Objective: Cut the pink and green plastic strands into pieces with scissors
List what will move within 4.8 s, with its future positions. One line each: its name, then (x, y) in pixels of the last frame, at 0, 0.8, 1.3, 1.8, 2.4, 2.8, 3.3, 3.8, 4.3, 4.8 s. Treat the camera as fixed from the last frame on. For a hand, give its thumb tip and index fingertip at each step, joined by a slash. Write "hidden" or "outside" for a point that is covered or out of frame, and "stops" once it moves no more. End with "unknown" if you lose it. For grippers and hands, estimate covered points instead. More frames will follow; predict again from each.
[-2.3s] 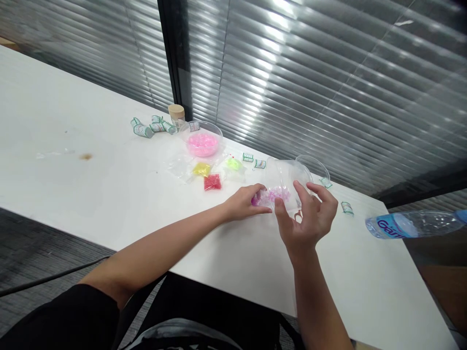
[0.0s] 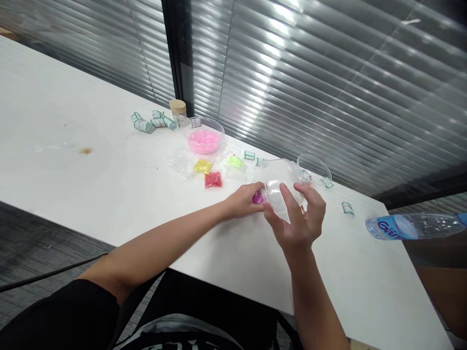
clear plastic bowl: (282, 186) (293, 184) (278, 182) stops
left hand: (270, 207)/(268, 193) (273, 211)/(266, 191) (268, 211)/(260, 192) (261, 205)/(260, 192) (261, 205)/(260, 192) (260, 202)/(259, 189) (258, 201)/(257, 187) (266, 206)/(261, 189) stops
right hand: (266, 201)/(281, 187) (314, 187)/(321, 179) (306, 185)/(303, 181) (271, 209)/(258, 204) (262, 207)/(258, 206) (259, 202)/(260, 204) (261, 202)/(259, 205) (271, 197)/(267, 198) (268, 200)/(262, 196) (262, 203)/(261, 201)

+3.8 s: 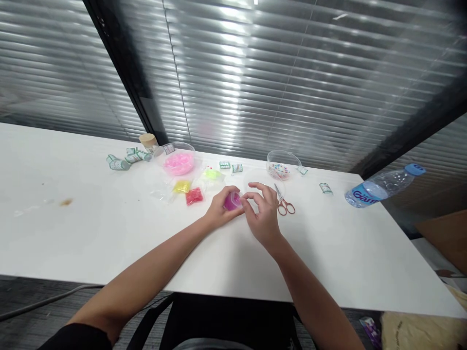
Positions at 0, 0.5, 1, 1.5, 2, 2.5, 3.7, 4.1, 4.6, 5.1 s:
small bag of magenta pieces: (233, 200) (233, 202) (233, 201) (234, 199) (239, 204) (238, 207) (230, 200) (233, 204) (236, 209) (232, 202)
left hand: (245, 208)/(238, 194) (246, 211)/(236, 193) (245, 210)/(237, 195) (244, 209)/(236, 193) (240, 201)/(243, 201) (238, 201)/(242, 201) (244, 207)/(234, 197) (245, 210)/(240, 200) (248, 216)/(245, 206) unknown
right hand: (244, 199)/(242, 200) (242, 201)/(238, 200) (240, 206)/(240, 205) (241, 203)/(243, 199) (246, 202)/(246, 205) (244, 205)/(244, 203) (285, 192)/(281, 193) (296, 182)/(291, 181) (247, 207)/(243, 207) (250, 213)/(248, 217)

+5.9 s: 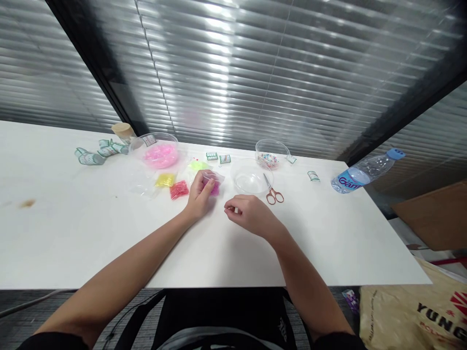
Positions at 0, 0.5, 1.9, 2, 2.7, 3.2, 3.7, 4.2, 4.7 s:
small bag of magenta pieces: (212, 185) (214, 187) (220, 195) (221, 195) (220, 197) (216, 202) (218, 208) (219, 207) (214, 207)
left hand: (213, 180)/(214, 178) (214, 180)/(215, 179) (224, 192)/(227, 192) (225, 193)/(228, 193) (225, 193)/(228, 197) (230, 200)/(233, 202) (221, 192)/(230, 193) (202, 182)/(207, 176) (202, 181)/(202, 170)
right hand: (231, 209)/(230, 214) (252, 195)/(251, 194) (231, 192)/(231, 195) (232, 192)/(231, 195) (233, 194)/(232, 199) (233, 199)/(235, 204) (233, 194)/(237, 202) (229, 198)/(234, 205) (226, 201)/(230, 206)

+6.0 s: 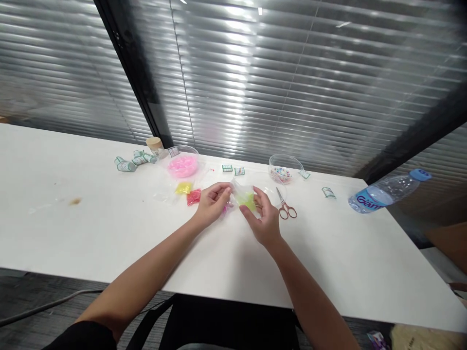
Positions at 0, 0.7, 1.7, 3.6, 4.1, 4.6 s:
small bag of neon green pieces: (246, 198) (252, 197) (240, 192) (227, 193) stops
left hand: (231, 188)/(232, 187) (232, 190)/(226, 177) (239, 197)/(235, 196) unknown
right hand: (242, 207)/(251, 188) (258, 195)/(252, 194) (268, 206)/(272, 187) unknown

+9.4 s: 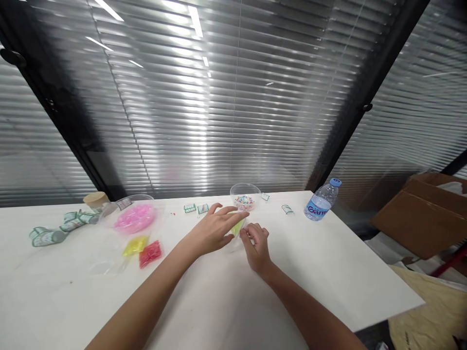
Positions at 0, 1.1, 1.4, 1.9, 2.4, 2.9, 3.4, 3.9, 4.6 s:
clear plastic bowl: (235, 236) (235, 236) (235, 236) (235, 236) (229, 233) (227, 233) (225, 235) (225, 236) (229, 255)
small bag of neon green pieces: (236, 227) (233, 218) (227, 213) (232, 214) (235, 224) (234, 223) (238, 217) (239, 208) (242, 229)
left hand: (230, 233)/(248, 218) (227, 221)/(220, 226) (217, 207)/(215, 217) (222, 210)/(215, 220) (213, 228)/(214, 218) (211, 223)/(216, 213) (210, 222)/(218, 209) (213, 220)/(218, 210) (223, 235)/(227, 230)
right hand: (243, 230)/(242, 241) (235, 216)/(243, 223) (218, 227)/(216, 200) (222, 228)/(223, 207) (241, 230)/(234, 221) (247, 219)/(239, 224) (250, 216)/(238, 226) (245, 215)/(231, 216) (253, 239)/(233, 214)

